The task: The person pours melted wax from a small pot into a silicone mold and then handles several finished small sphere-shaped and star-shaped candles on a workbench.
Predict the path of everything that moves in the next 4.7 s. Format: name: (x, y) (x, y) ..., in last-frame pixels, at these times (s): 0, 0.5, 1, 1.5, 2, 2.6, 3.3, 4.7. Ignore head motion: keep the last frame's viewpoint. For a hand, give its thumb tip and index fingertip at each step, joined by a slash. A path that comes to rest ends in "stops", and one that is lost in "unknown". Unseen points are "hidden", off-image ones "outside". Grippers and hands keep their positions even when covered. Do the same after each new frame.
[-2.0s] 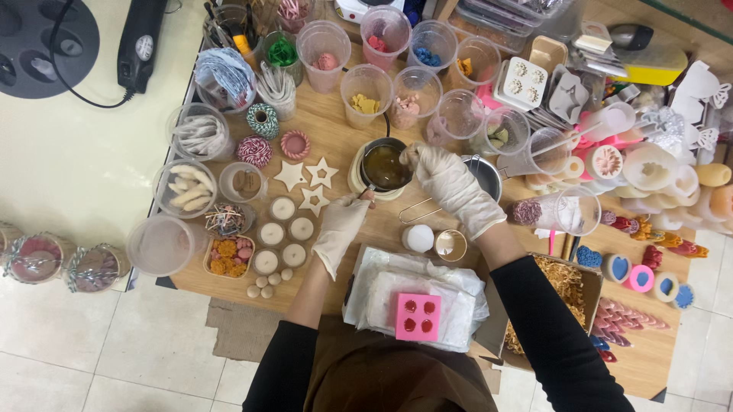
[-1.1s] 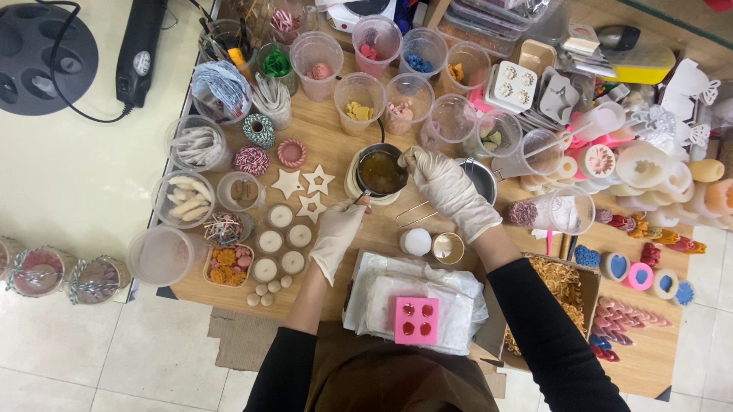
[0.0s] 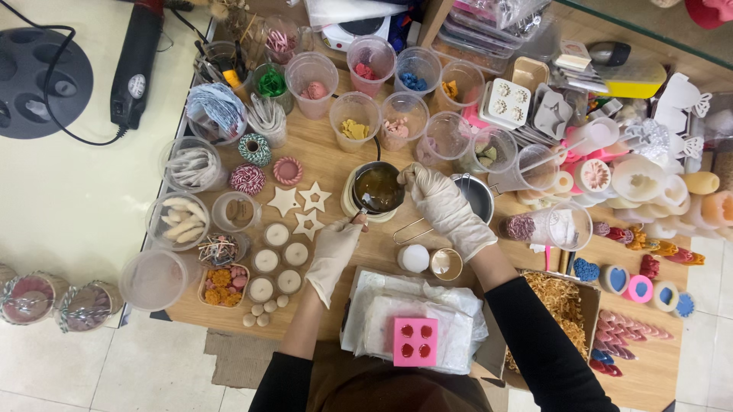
right hand: (409, 180)/(405, 177) (401, 182)/(398, 183) (405, 176)/(402, 174) (409, 178)/(407, 178) (410, 185)/(410, 186) (397, 180)/(395, 178) (399, 173)/(398, 170) (400, 168)/(398, 162)

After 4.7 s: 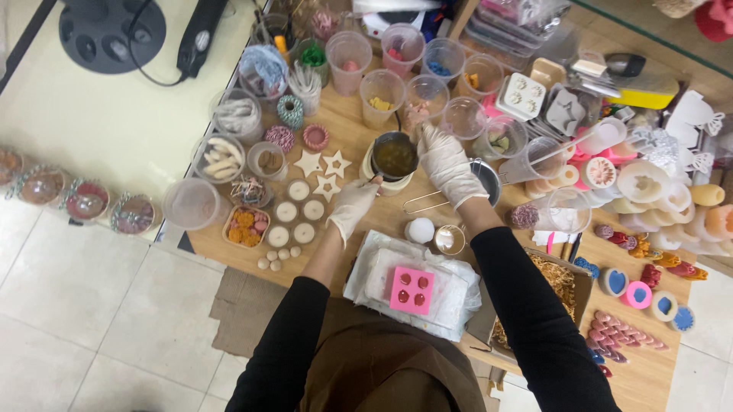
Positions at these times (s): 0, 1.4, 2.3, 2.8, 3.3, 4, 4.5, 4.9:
left hand: (380, 179)/(378, 194) (381, 182)/(380, 196) (383, 182)/(381, 196) (383, 181)/(382, 194) (384, 180)/(381, 196) (383, 174)/(368, 185) (384, 284)/(384, 241) (395, 315)/(395, 251)
right hand: (421, 139)/(420, 134) (421, 140)/(419, 137) (419, 140)/(415, 145) (418, 139)/(415, 142) (420, 140)/(414, 145) (453, 162)/(462, 151) (436, 316)/(447, 249) (415, 322)/(434, 265)

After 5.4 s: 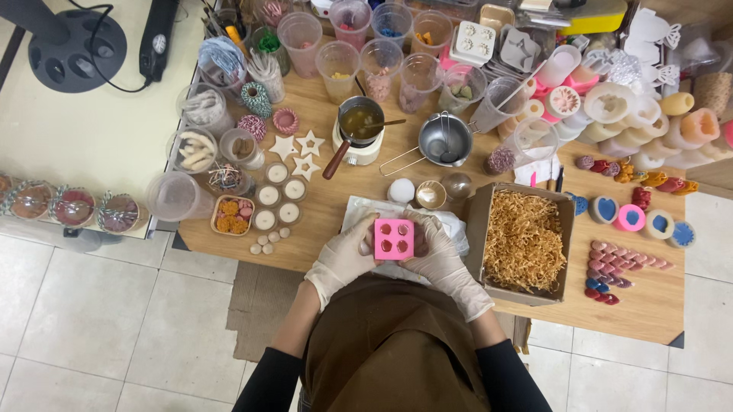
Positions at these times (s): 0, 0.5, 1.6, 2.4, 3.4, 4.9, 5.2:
pink four-cavity silicone mold: (394, 239) (394, 237) (336, 236) (285, 259) (299, 256) (299, 248) (304, 241)
left hand: (383, 259)/(374, 213) (378, 254)/(374, 216) (327, 259)/(307, 216) (285, 285)/(253, 249) (298, 275)/(267, 251) (298, 265)/(262, 240) (292, 273)/(264, 250)
right hand: (397, 262)/(405, 218) (395, 257)/(405, 218) (342, 254)/(340, 213) (304, 266)/(281, 235) (310, 256)/(296, 233) (324, 244)/(304, 226) (319, 225)/(309, 216)

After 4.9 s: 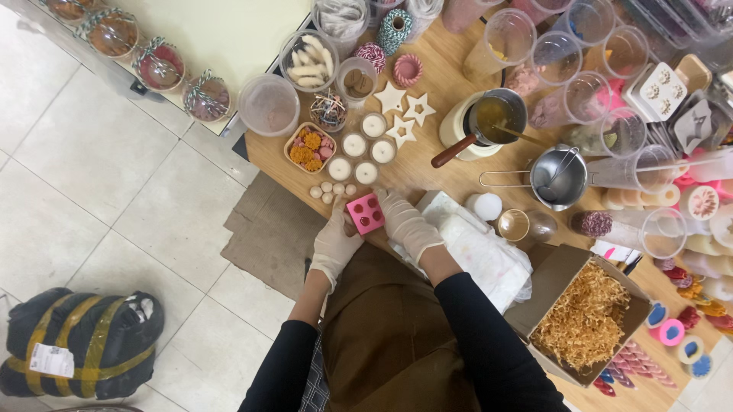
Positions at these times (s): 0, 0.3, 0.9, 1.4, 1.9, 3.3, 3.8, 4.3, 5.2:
pink four-cavity silicone mold: (366, 213) (386, 207) stops
left hand: (362, 232)/(338, 189) (355, 238)/(337, 202) (327, 219)/(340, 188) (324, 218)/(335, 192) (352, 232)/(353, 186) (532, 167)/(554, 91) (505, 32)/outside outside (510, 100)/(506, 74)
right hand: (388, 218)/(377, 190) (407, 206)/(400, 190) (578, 274)/(577, 245) (648, 302)/(662, 271) (640, 304)/(655, 272) (641, 228)/outside unknown

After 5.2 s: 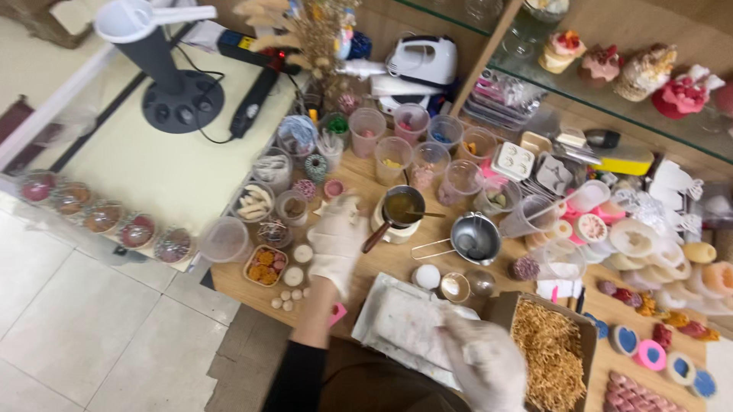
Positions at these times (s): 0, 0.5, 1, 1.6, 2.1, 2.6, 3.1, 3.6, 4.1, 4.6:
white star candle with cutout: (343, 239) (343, 239) (346, 229) (336, 227) (414, 291) (411, 310) stops
left hand: (364, 214)/(358, 199) (350, 241)/(335, 217) (351, 242)/(341, 221) (308, 228)/(346, 212) (415, 310)/(413, 282) (410, 326)/(415, 301) (256, 333)/(251, 314) (274, 320)/(271, 299) (274, 308)/(267, 292) (269, 309)/(266, 303)
right hand: (441, 336)/(444, 318) (517, 329)/(527, 310) (510, 321)/(518, 299) (508, 327)/(513, 311) (516, 337)/(523, 320) (491, 336)/(493, 323) (463, 325)/(463, 309) (459, 327)/(456, 310) (464, 325)/(461, 313) (461, 330)/(457, 315)

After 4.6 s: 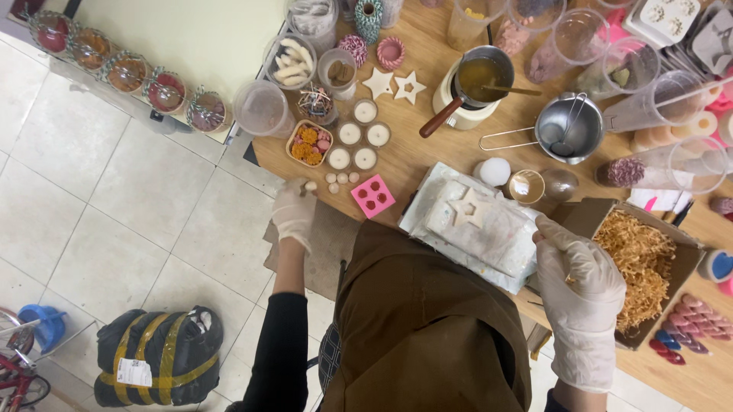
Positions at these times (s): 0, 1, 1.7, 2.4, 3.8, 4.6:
small cream sphere candle: (310, 185) (322, 185) (459, 207) (469, 212) stops
small cream sphere candle: (334, 188) (336, 196) hidden hidden (443, 240) (478, 222)
left hand: (313, 190)/(310, 183) (341, 196)/(329, 190) (464, 220)/(459, 201) (466, 225)/(458, 197) (452, 246)/(434, 225) (442, 234)/(434, 199)
right hand: (543, 243)/(542, 226) (545, 247)/(544, 230) (555, 254)/(559, 240) (559, 253)/(563, 238) (447, 271)/(472, 235) (479, 232)/(483, 217)

